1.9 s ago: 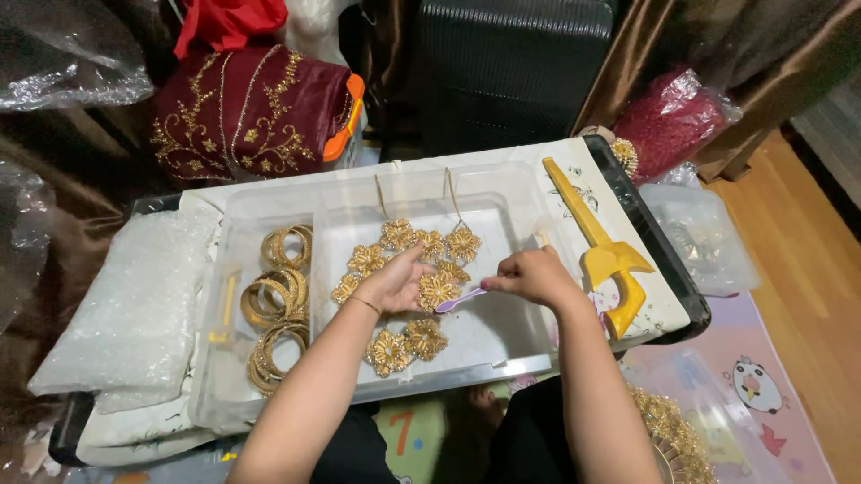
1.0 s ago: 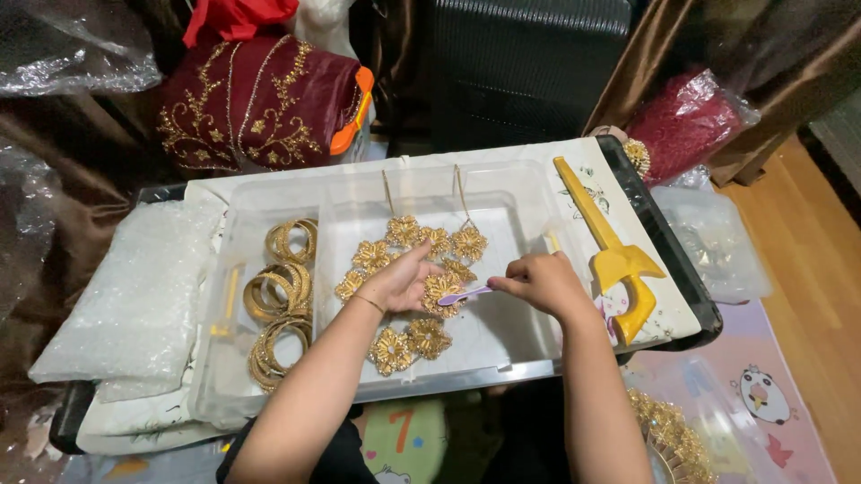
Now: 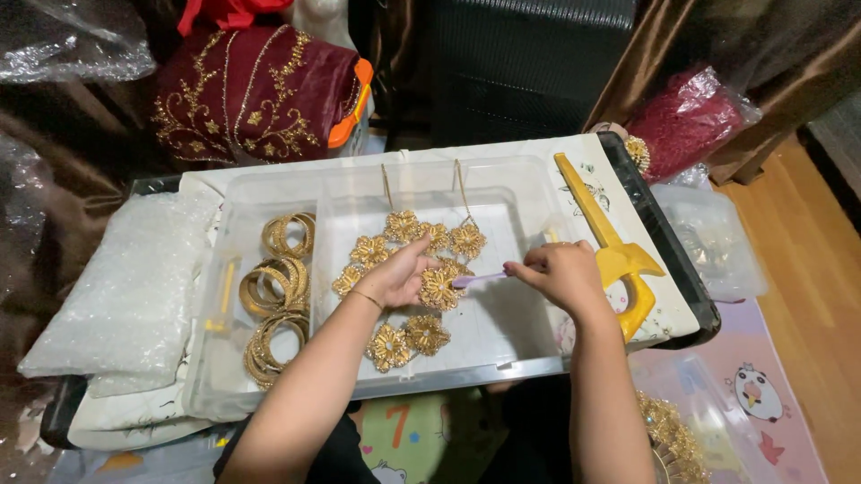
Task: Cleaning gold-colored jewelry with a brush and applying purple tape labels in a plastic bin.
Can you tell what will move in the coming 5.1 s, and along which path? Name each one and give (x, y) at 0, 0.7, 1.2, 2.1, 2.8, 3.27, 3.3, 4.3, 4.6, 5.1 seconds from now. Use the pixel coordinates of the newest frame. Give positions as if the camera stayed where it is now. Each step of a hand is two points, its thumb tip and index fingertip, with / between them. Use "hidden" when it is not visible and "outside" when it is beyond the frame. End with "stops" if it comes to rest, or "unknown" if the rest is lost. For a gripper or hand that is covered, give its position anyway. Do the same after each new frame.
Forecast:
purple toothbrush: (486, 277) (482, 268) (473, 272) (468, 282) (473, 280) (473, 292) (473, 292) (467, 290) (464, 294) (464, 298)
left hand: (427, 228)/(439, 261) (424, 234)/(436, 265) (426, 235)/(444, 269) (429, 229)/(460, 277) (428, 232)/(451, 273) (423, 232)/(446, 267) (421, 234)/(442, 268) (423, 236)/(446, 271) (424, 235)/(442, 271) (422, 241)/(440, 278)
right hand: (508, 269)/(528, 274) (506, 266)/(527, 276) (500, 270)/(518, 281) (493, 280)/(512, 287) (497, 278)/(516, 284) (498, 287)/(516, 291) (498, 286)/(516, 290) (491, 286)/(511, 291) (491, 287)/(509, 294) (491, 292)/(510, 300)

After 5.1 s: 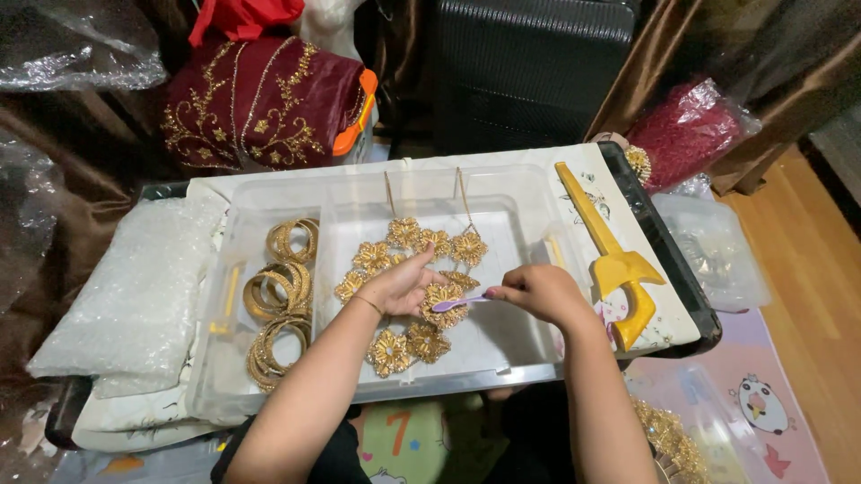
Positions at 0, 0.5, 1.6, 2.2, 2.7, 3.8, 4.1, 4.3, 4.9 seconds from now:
purple toothbrush: (465, 300) (470, 300) (458, 303) (484, 301) (475, 299) (463, 290) (461, 305) (462, 312) (483, 277)
left hand: (424, 244)/(442, 281) (426, 238)/(446, 278) (429, 239)/(450, 284) (429, 243)/(443, 278) (430, 239)/(445, 279) (435, 242)/(454, 291) (429, 241)/(455, 289) (427, 241)/(454, 289) (443, 256)/(448, 285)
right hand: (492, 294)/(511, 303) (494, 295)/(514, 300) (485, 298)/(502, 302) (507, 290)/(527, 294) (499, 288)/(518, 294) (491, 289)/(508, 299) (488, 298)/(506, 307) (489, 303)/(504, 308) (514, 277)/(526, 283)

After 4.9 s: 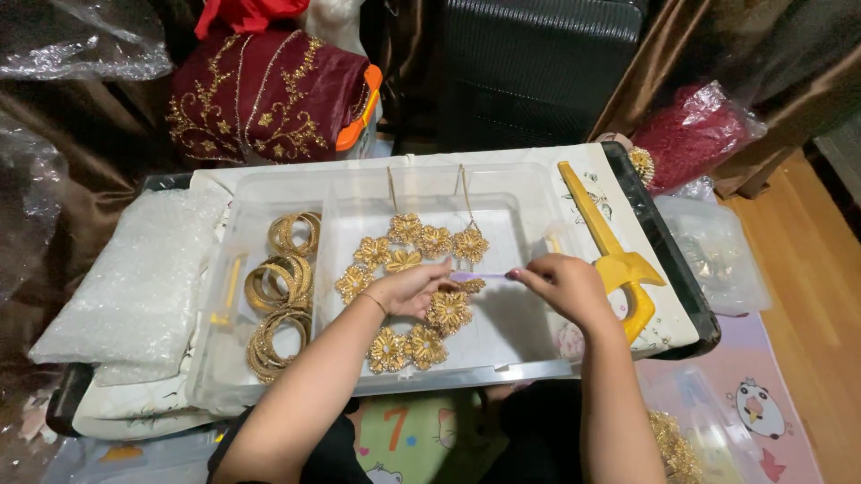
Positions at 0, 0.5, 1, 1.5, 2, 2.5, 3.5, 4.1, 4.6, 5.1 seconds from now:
purple toothbrush: (487, 277) (495, 254) (498, 251) (457, 187) (420, 232) (418, 236) (423, 285) (419, 281) (430, 276) (423, 281)
left hand: (447, 256)/(452, 286) (464, 333)/(461, 318) (461, 331)/(452, 307) (382, 282)/(374, 268) (401, 302)/(382, 276) (406, 291)/(398, 296) (372, 253)/(390, 270) (369, 256)/(393, 267) (380, 258)/(385, 268) (380, 257)/(387, 267)
right hand: (518, 277)/(530, 284) (525, 260)/(531, 268) (529, 258)/(536, 267) (445, 247)/(461, 239) (411, 300)/(425, 279) (405, 287)/(428, 277) (468, 302)/(457, 287) (464, 299)/(451, 285) (480, 295)/(464, 279) (474, 299)/(455, 286)

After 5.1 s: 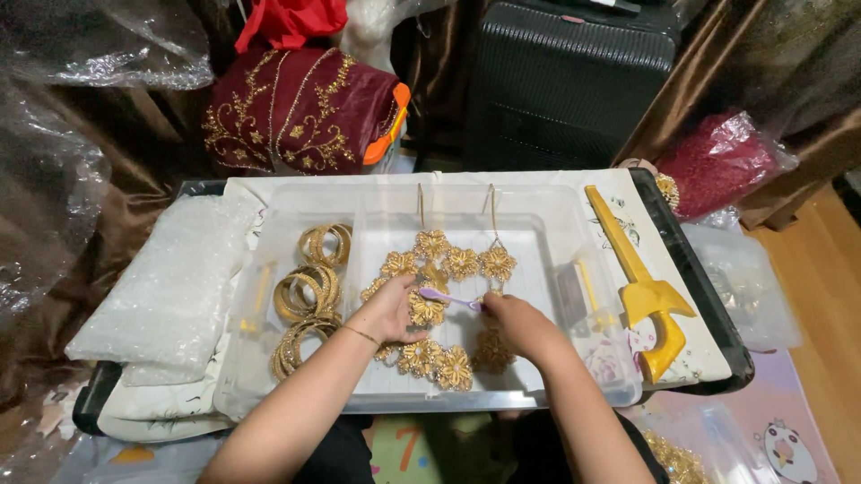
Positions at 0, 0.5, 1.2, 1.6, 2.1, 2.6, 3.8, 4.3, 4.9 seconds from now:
purple toothbrush: (453, 300) (447, 318) (465, 314) (470, 333) (473, 311) (465, 308) (464, 298) (473, 299) (449, 311)
right hand: (504, 321)/(485, 306) (501, 333)/(474, 316) (516, 318)/(490, 311) (512, 329)/(492, 321) (524, 313)/(504, 307) (519, 325)/(497, 305) (518, 322)/(498, 303) (525, 321)/(502, 306) (494, 328)/(473, 313)

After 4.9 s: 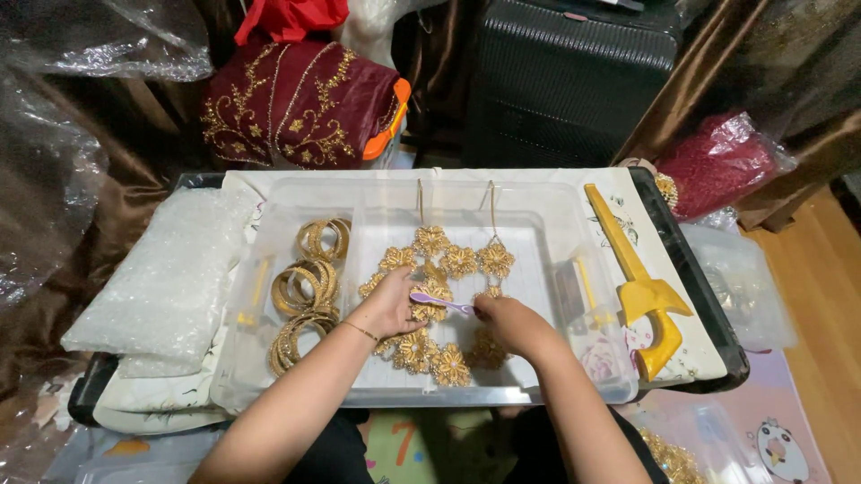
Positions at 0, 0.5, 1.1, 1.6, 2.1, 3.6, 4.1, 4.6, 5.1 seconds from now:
purple toothbrush: (447, 304) (448, 308) (462, 293) (463, 294) (462, 294) (458, 303) (450, 320) (484, 297) (466, 289)
right hand: (492, 321)/(471, 307) (498, 320)/(476, 311) (512, 313)/(489, 296) (515, 317)/(494, 295) (515, 312)/(492, 297) (505, 321)/(481, 307) (504, 324)/(472, 314) (528, 307)/(514, 302) (512, 308)/(497, 297)

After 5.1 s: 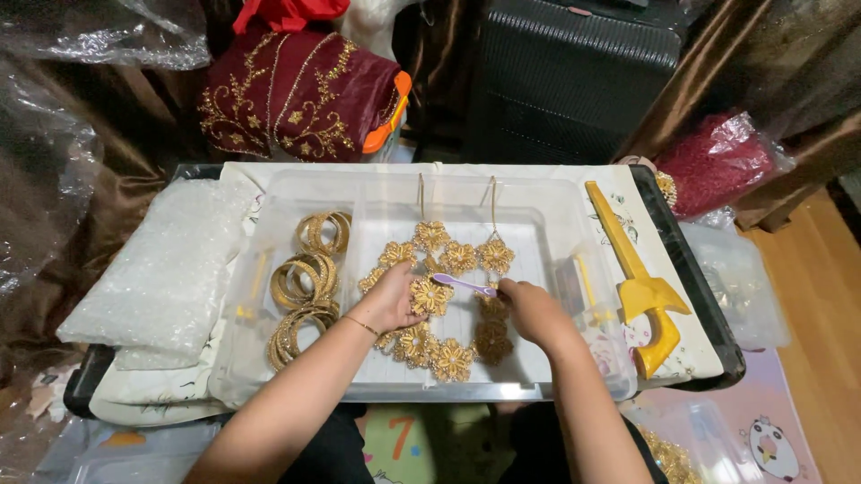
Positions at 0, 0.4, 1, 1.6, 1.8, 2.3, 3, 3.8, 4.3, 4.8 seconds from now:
purple toothbrush: (467, 285) (457, 283) (453, 310) (474, 261) (473, 257) (470, 253) (471, 254) (471, 259) stops
left hand: (410, 255)/(424, 274) (411, 256)/(429, 278) (410, 252)/(433, 278) (435, 282)/(419, 279) (429, 294)/(427, 293) (422, 309)/(422, 309) (449, 281)/(419, 266) (441, 264)/(431, 263) (440, 266)/(427, 263) (437, 260)/(430, 264)
right hand: (513, 305)/(498, 293) (504, 306)/(488, 294) (503, 318)/(481, 307) (507, 283)/(501, 279) (505, 281)/(501, 280) (501, 280)/(499, 276) (501, 280)/(502, 279) (503, 284)/(503, 282) stops

